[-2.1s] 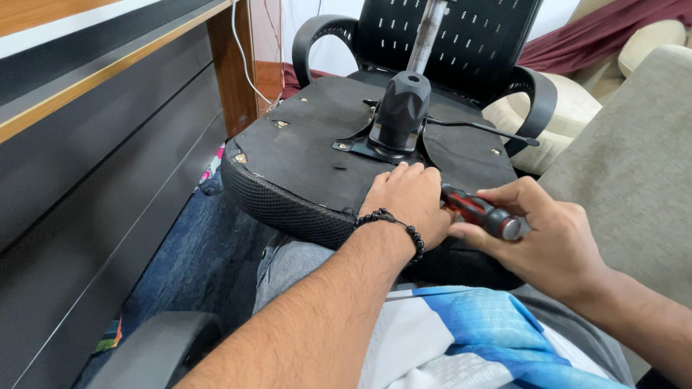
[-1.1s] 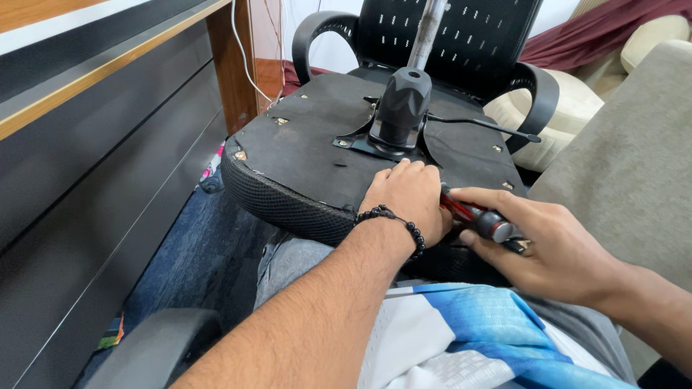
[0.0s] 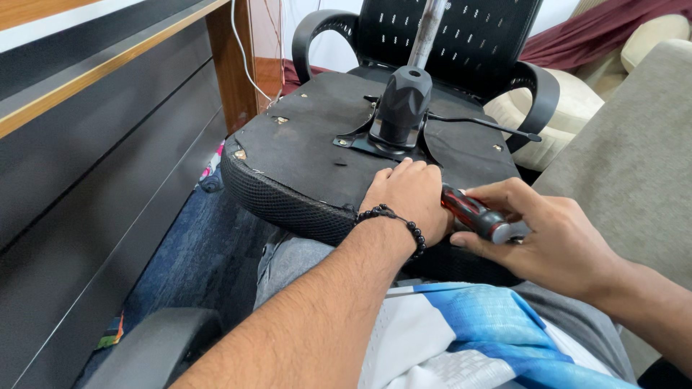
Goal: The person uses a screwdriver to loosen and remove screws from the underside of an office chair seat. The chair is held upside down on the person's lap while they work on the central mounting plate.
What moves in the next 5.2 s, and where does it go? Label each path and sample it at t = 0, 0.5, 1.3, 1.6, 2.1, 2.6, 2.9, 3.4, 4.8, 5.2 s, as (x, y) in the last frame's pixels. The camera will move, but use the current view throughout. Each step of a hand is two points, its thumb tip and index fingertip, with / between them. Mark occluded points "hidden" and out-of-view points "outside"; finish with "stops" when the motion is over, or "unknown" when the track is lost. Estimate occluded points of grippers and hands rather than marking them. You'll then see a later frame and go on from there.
right hand: (461, 244)/(474, 193) (464, 245)/(476, 192) (475, 251)/(463, 197) (469, 244)/(485, 194) (460, 243)/(487, 202) (475, 254)/(474, 193) (466, 250)/(464, 186) (460, 248)/(456, 186) (465, 243)/(463, 192) (475, 244)/(457, 193)

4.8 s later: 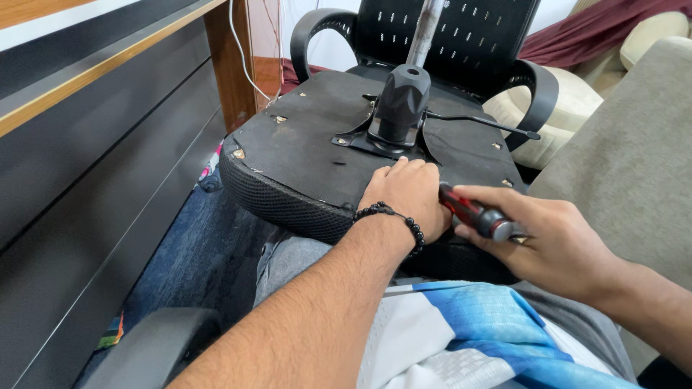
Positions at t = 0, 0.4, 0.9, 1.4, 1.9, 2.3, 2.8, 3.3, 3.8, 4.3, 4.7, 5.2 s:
left hand: (448, 210)/(429, 187) (447, 216)/(427, 188) (448, 215)/(429, 186) (451, 213)/(428, 186) (455, 203)/(434, 187) (446, 209)/(430, 194) (448, 211)/(427, 184) (450, 214)/(427, 186) (455, 212)/(429, 185) (453, 216)/(428, 190) (457, 220)/(437, 189) (467, 227)/(444, 186)
right hand: (464, 242)/(462, 190) (474, 242)/(456, 191) (467, 248)/(464, 198) (467, 242)/(461, 193) (461, 230)/(496, 193) (464, 239)/(477, 185) (465, 247)/(450, 192) (488, 262)/(457, 200) (480, 238)/(474, 198) (478, 251)/(467, 203) (484, 258)/(462, 201) (479, 240)/(484, 192)

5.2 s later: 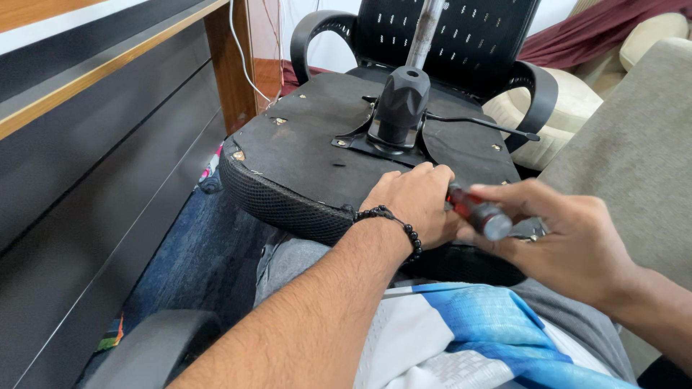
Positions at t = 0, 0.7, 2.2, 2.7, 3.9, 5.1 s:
red and black screwdriver: (468, 205) (473, 207) (484, 192) (485, 187) (478, 212) (473, 214)
left hand: (466, 229)/(443, 188) (466, 209)/(432, 187) (473, 203)/(439, 181) (474, 201)/(431, 177) (472, 218)/(440, 198) (461, 218)/(433, 200)
right hand: (478, 242)/(482, 194) (478, 239)/(466, 194) (492, 199)/(537, 223) (531, 171)/(525, 204) (504, 202)/(484, 221) (501, 201)/(468, 226)

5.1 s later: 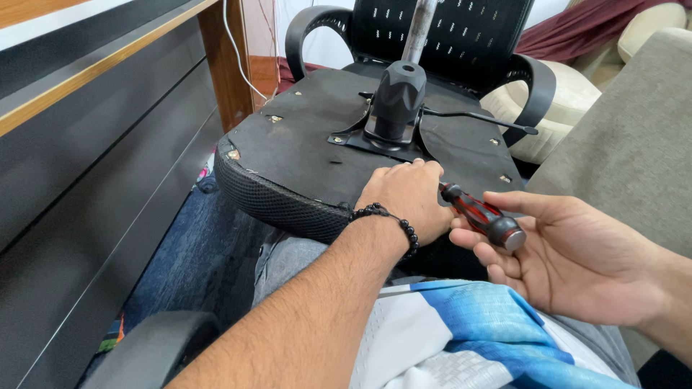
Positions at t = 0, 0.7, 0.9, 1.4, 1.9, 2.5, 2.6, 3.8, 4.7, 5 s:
red and black screwdriver: (471, 210) (471, 210) (472, 212) (472, 211) (471, 211) (468, 214) (467, 213) (463, 208) (454, 211) (455, 213)
left hand: (460, 214)/(431, 196) (458, 214)/(432, 192) (457, 214)/(434, 189) (453, 214)/(432, 192) (451, 212)/(432, 189) (447, 207)/(429, 191) (446, 208)/(430, 192) (441, 213)/(431, 178) (433, 214)/(432, 181) (445, 219)/(430, 188)
right hand: (500, 196)/(466, 223) (496, 193)/(468, 223) (496, 193)/(470, 226) (494, 195)/(473, 221) (495, 196)/(470, 223) (476, 204)/(499, 252) (477, 202)/(495, 253) (480, 196)/(456, 232) (476, 197)/(444, 237) (476, 197)/(464, 231)

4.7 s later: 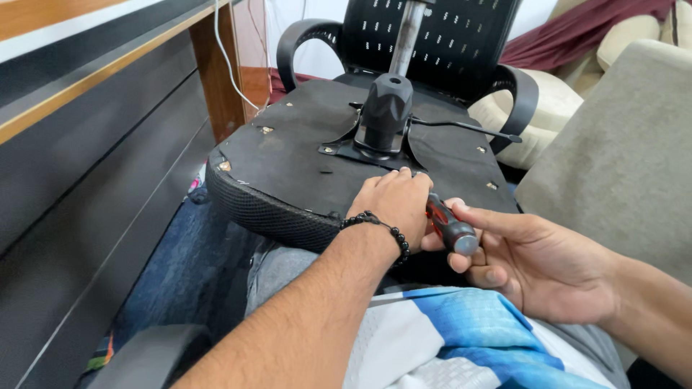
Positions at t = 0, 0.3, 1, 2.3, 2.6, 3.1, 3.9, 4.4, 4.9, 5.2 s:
red and black screwdriver: (444, 218) (446, 220) (455, 223) (449, 224) (454, 222) (462, 216) (450, 213) (449, 221) (445, 222) (441, 219)
left hand: (425, 222)/(424, 189) (437, 226)/(422, 195) (446, 230)/(432, 196) (442, 218)/(426, 195) (440, 217)/(422, 197) (449, 217)/(420, 193) (443, 220)/(417, 192) (439, 218)/(422, 190) (429, 227)/(416, 197) (426, 224)/(417, 196)
right hand: (465, 204)/(435, 244) (465, 204)/(455, 238) (470, 198)/(450, 234) (456, 211)/(462, 242) (467, 207)/(455, 242) (475, 207)/(463, 236) (455, 225)/(458, 247) (456, 244)/(477, 255) (458, 267)/(437, 226) (445, 259)/(437, 212)

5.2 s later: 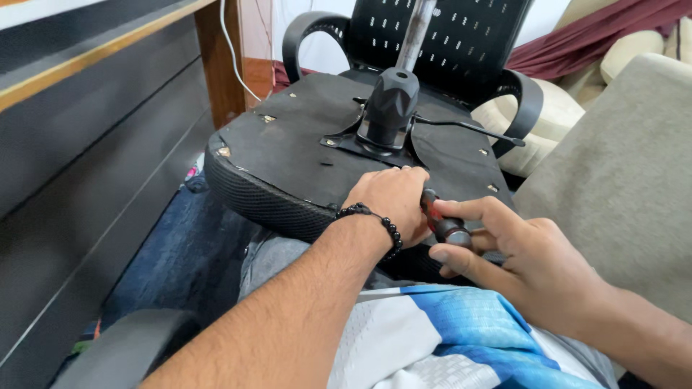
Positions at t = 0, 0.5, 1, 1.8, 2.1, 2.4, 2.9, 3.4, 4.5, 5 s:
red and black screwdriver: (440, 217) (450, 221) (453, 213) (446, 224) (450, 219) (449, 227) (452, 228) (446, 224) (443, 219) (443, 218)
left hand: (424, 222)/(416, 194) (439, 218)/(421, 192) (439, 218)/(427, 189) (439, 217)/(427, 181) (444, 218)/(423, 203) (443, 220)/(423, 197) (433, 221)/(420, 192) (448, 234)/(425, 187) (434, 227)/(421, 196) (431, 225)/(429, 184)
right hand: (442, 258)/(436, 210) (450, 271)/(451, 187) (440, 239)/(467, 199) (465, 254)/(436, 203) (435, 251)/(459, 210) (447, 257)/(427, 198) (456, 286)/(433, 210) (450, 273)/(457, 224) (455, 267)/(438, 212) (460, 247)/(449, 204)

